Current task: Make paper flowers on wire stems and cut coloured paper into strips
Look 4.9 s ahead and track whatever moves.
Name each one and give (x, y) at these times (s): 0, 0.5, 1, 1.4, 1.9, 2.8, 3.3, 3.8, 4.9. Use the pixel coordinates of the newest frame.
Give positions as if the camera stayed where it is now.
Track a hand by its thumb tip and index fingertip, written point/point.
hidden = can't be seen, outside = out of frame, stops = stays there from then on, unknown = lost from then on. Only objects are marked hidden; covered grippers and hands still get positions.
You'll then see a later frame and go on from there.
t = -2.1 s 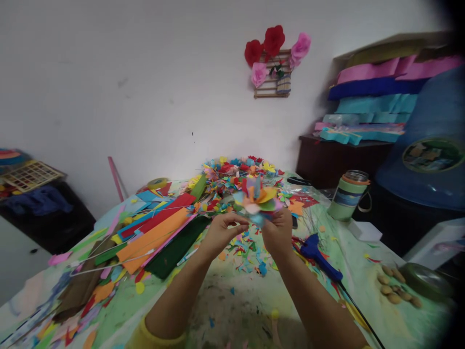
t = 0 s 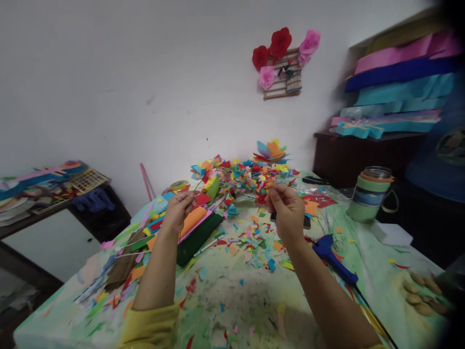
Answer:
multicoloured paper flower on wire stem: (271, 153) (228, 179) (236, 177) (240, 196) (246, 198) (244, 198) (244, 200) (246, 197) (239, 196)
garland of multicoloured paper flowers: (236, 178) (265, 165) (300, 183) (287, 182) (300, 185) (290, 185) (300, 185) (276, 180) (282, 186)
left hand: (197, 193)/(199, 194) (231, 195)/(231, 196) (248, 200)/(249, 200) (245, 202)/(247, 198) (244, 204)/(245, 203) (244, 202)/(245, 204) (251, 206)/(252, 204) (243, 203)/(244, 202) (245, 200)/(244, 203)
right hand: (271, 190)/(269, 190) (247, 206)/(242, 207) (253, 199)/(250, 202) (253, 200)/(248, 204) (255, 202)/(248, 202) (255, 199)/(249, 198) (257, 203)/(257, 190) (253, 201)/(256, 201) (249, 203)/(248, 207)

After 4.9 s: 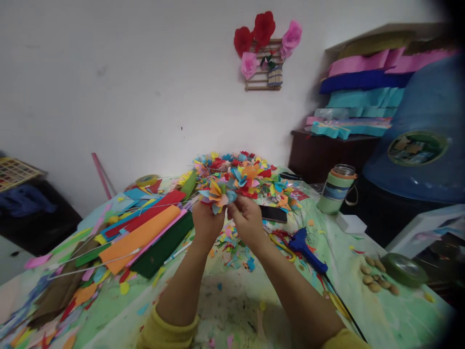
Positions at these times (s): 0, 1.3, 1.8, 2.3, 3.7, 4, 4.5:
multicoloured paper flower on wire stem: (217, 195) (208, 194) (219, 195) (224, 200) (218, 184) (216, 185) (213, 180)
garland of multicoloured paper flowers: (266, 183) (260, 179) (263, 187) (269, 193) (279, 193) (278, 195) (268, 193)
right hand: (229, 202)/(227, 207) (226, 206)/(227, 204) (232, 207)/(232, 203) (236, 209)/(238, 211) (237, 197)/(240, 202) (236, 198)/(236, 199) (228, 201)/(233, 211)

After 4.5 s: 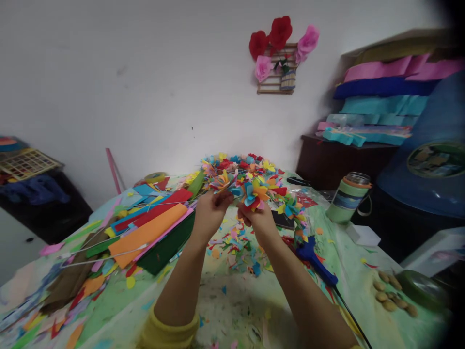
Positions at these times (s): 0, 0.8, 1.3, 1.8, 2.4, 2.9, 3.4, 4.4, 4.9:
multicoloured paper flower on wire stem: (224, 182) (227, 194) (222, 190) (229, 200) (227, 194) (224, 189) (226, 192) (233, 192) (241, 203)
garland of multicoloured paper flowers: (280, 199) (284, 203) (283, 201) (284, 204) (285, 204) (286, 206) (285, 206) (279, 203) (280, 196)
left hand: (232, 198)/(233, 197) (239, 205)/(236, 201) (234, 199)/(225, 209) (226, 206)/(227, 213) (229, 201)/(232, 205) (234, 200)/(233, 197) (238, 203)/(234, 209) (229, 201)/(231, 205) (237, 207)/(239, 207)
right hand: (238, 205)/(243, 215) (241, 203)/(249, 214) (240, 204)/(243, 215) (239, 207)/(240, 214) (244, 207)/(237, 218) (242, 212)/(236, 217) (244, 209)/(243, 210) (239, 210)/(237, 216) (243, 213)/(245, 206)

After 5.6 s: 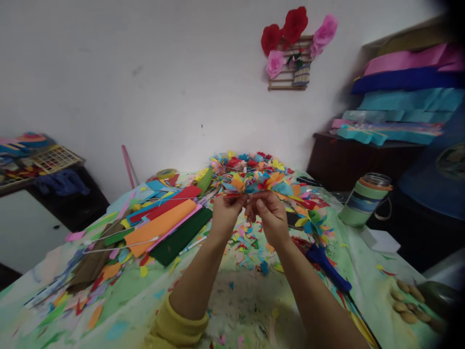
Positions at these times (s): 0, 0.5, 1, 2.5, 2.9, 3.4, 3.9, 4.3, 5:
multicoloured paper flower on wire stem: (235, 186) (232, 185) (231, 185) (243, 189) stops
garland of multicoloured paper flowers: (299, 201) (296, 195) (299, 184) (300, 195) (300, 195) (301, 199) (306, 207) (305, 207) (307, 212)
left hand: (252, 194)/(247, 204) (250, 194)/(244, 198) (246, 189)/(241, 196) (257, 196)/(254, 204) (257, 195)/(252, 203) (251, 201)/(248, 210) (250, 195)/(249, 204) (257, 196)/(257, 195) (256, 197)/(254, 200)
right hand: (260, 198)/(255, 200) (246, 206)/(254, 207) (249, 205)/(251, 208) (258, 195)/(264, 206) (258, 196)/(262, 202) (262, 199)/(263, 196) (261, 200)/(259, 199) (263, 197)/(261, 198) (258, 199)/(260, 199)

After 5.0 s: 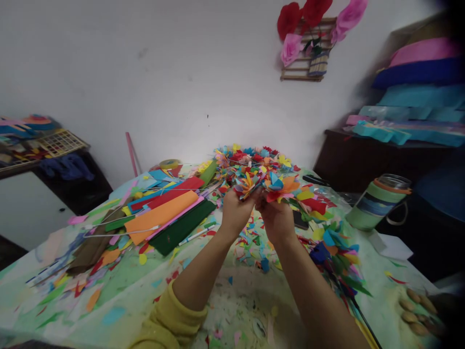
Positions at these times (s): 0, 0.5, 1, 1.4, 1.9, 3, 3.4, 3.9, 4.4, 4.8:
garland of multicoloured paper flowers: (320, 211) (322, 215) (317, 203) (312, 195) (324, 201) (375, 231) (313, 198) (315, 201) (359, 208) (313, 190)
left hand: (263, 192)/(260, 195) (267, 192)/(259, 200) (257, 187)/(250, 195) (258, 189)/(250, 194) (261, 191)/(250, 196) (268, 205)/(253, 203) (263, 195)/(248, 203) (263, 194)/(253, 199) (266, 195)/(256, 197) (258, 188)/(251, 196)
right hand: (265, 195)/(267, 195) (280, 183)/(270, 193) (257, 195)/(258, 195) (255, 193)/(256, 192) (254, 196)/(257, 191) (264, 199)/(264, 199) (256, 195)/(255, 196) (261, 194)/(261, 199) (261, 195)/(265, 197) (256, 195)/(260, 198)

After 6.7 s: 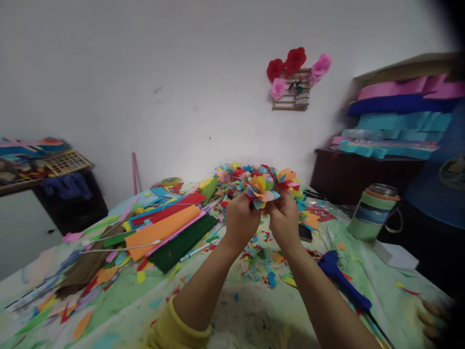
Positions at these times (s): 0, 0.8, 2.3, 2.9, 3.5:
multicoloured paper flower on wire stem: (262, 190) (269, 199) (247, 186) (250, 186) (256, 191)
garland of multicoloured paper flowers: (288, 186) (294, 192) (325, 200) stops
left hand: (255, 199)/(257, 204) (257, 206)/(257, 212) (264, 194)/(252, 198) (265, 195)/(253, 201) (259, 204)/(257, 201)
right hand: (264, 199)/(265, 189) (266, 208)/(268, 210) (260, 197)/(260, 199) (265, 194)/(267, 201) (271, 194)/(275, 204)

